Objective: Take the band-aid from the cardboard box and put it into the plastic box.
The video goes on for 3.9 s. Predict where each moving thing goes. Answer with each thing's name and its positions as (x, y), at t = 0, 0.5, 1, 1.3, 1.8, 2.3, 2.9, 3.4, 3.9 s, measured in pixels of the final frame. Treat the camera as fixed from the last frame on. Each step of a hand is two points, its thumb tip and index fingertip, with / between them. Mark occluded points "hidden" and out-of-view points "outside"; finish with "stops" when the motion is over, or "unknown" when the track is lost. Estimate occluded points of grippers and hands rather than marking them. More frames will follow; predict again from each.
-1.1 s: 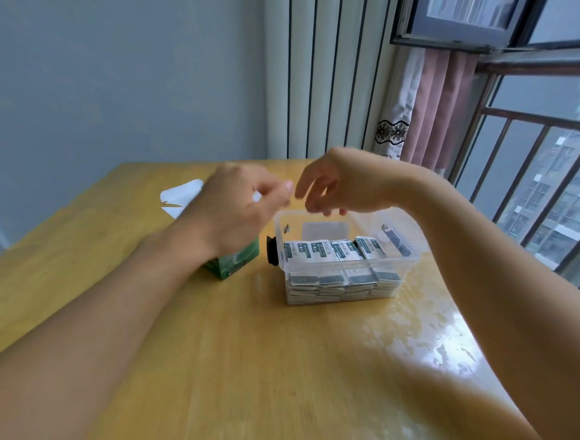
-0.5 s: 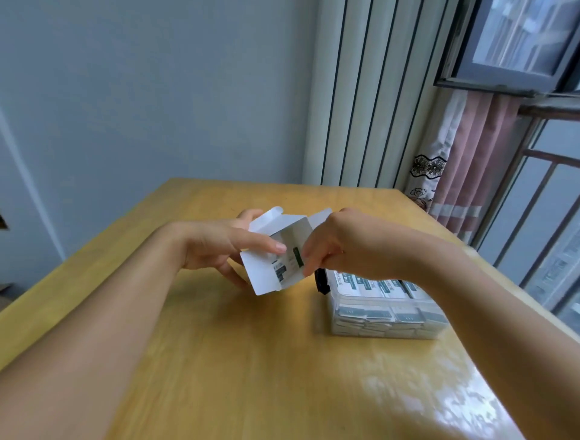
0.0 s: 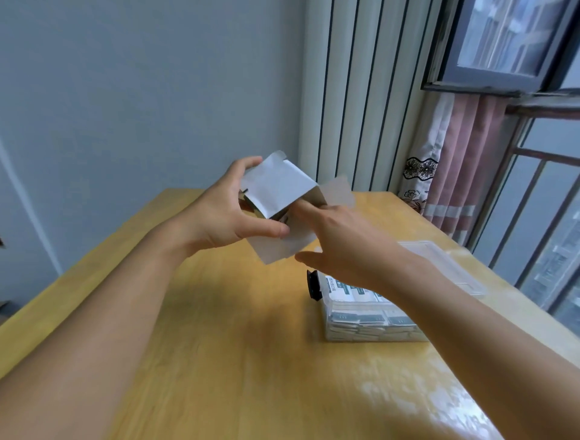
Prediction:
green and white cardboard box: (283, 207) (273, 219) (248, 241) stops
small bunch of wrapped band-aids: (289, 251) (298, 229) (315, 218) (310, 204) (323, 179) (320, 202) (295, 206) (327, 229) (362, 234)
left hand: (290, 233)/(267, 160) (281, 222)/(269, 205) (256, 222)/(237, 242) (261, 143)/(258, 181) (283, 180)/(297, 178) (303, 201)/(311, 189) (302, 183)/(322, 194) (352, 221)/(359, 242) (370, 239)/(364, 237)
right hand: (298, 256)/(283, 213) (300, 250)/(296, 223) (330, 223)/(321, 202) (323, 210)/(321, 203) (346, 180)/(335, 187) (331, 198)/(320, 205) (310, 220)/(312, 223) (328, 198)/(311, 188) (372, 212)/(365, 214)

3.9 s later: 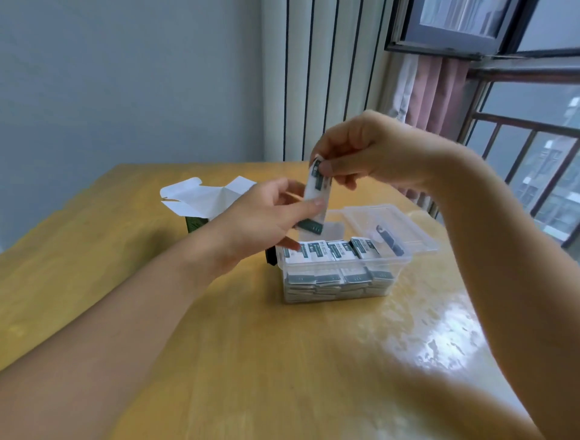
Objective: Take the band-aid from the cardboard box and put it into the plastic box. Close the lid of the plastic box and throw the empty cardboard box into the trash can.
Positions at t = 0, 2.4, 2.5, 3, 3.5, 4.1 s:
clear plastic lid: (391, 229) (388, 228) (390, 228) (333, 212) (340, 233) (341, 235)
left hand: (323, 199)/(319, 199) (286, 223)/(299, 214) (285, 222)/(299, 213) (268, 187)/(273, 213) (278, 225)/(273, 242) (283, 230)/(270, 252)
right hand: (325, 171)/(318, 174) (373, 232)/(392, 227) (373, 230)/(393, 228) (358, 252)/(306, 177) (380, 264)/(313, 199) (392, 231)/(370, 220)

